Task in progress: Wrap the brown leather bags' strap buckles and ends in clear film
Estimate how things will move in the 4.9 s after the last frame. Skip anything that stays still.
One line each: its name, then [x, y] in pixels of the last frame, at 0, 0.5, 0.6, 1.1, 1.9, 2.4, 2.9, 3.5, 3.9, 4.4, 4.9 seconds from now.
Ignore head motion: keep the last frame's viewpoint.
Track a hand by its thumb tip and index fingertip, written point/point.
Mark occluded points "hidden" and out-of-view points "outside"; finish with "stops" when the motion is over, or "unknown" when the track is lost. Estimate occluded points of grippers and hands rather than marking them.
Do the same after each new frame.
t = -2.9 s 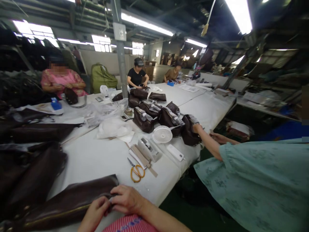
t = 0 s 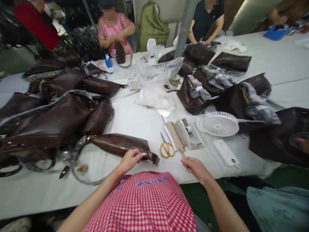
brown leather bag with gold zipper: [121, 145] [117, 147] [118, 148] [118, 148] [116, 148] [115, 148] [109, 147] [110, 150] [112, 150] [117, 153] [117, 159]
left hand: [144, 154]/[141, 159] [140, 158]/[140, 162] [140, 160]/[141, 164] [140, 162]/[142, 163] [142, 157]/[140, 161] [143, 156]/[142, 160] [140, 156]/[141, 158] [142, 158]/[140, 160] [148, 155]/[144, 156] [162, 156]/[156, 161] [149, 160]/[150, 172]
right hand: [179, 160]/[182, 166] [143, 157]/[143, 162] [144, 157]/[144, 163] [143, 158]/[143, 164] [142, 161]/[150, 159] [143, 159]/[145, 163] [137, 157]/[139, 164] [142, 161]/[141, 157] [142, 160]/[141, 157] [146, 161]/[143, 155] [142, 161]/[133, 170]

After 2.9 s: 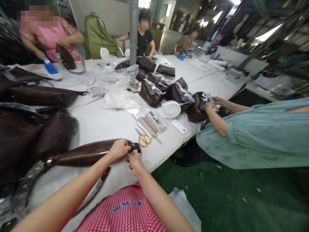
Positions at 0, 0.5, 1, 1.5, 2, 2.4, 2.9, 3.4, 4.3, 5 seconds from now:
brown leather bag with gold zipper: [92, 153] [95, 154] [97, 154] [104, 155] [105, 162] [106, 162] [104, 160] [104, 160] [104, 156] [102, 156]
left hand: [128, 148]/[130, 150] [131, 150]/[129, 151] [135, 145]/[132, 146] [147, 141]/[144, 145] [137, 150]/[141, 159] [138, 154]/[141, 158] unknown
right hand: [125, 152]/[129, 157] [132, 151]/[130, 149] [131, 151]/[130, 149] [135, 149]/[131, 147] [131, 152]/[125, 163] [132, 156]/[133, 166] [129, 157]/[132, 161] [129, 154]/[132, 155] [133, 149]/[132, 156] [134, 148]/[133, 146]

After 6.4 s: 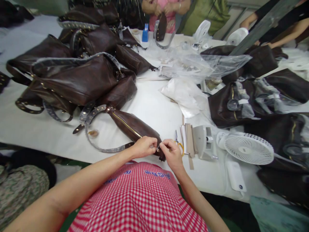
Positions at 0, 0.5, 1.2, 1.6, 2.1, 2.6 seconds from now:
left hand: [154, 148]/[156, 150] [155, 147]/[154, 148] [155, 147]/[155, 148] [154, 146]/[154, 144] [148, 160]/[147, 158] [125, 138]/[129, 139]
right hand: [163, 144]/[163, 148] [157, 154]/[153, 153] [157, 148]/[156, 147] [156, 148]/[156, 144] [155, 151]/[155, 140] [159, 160]/[165, 148]

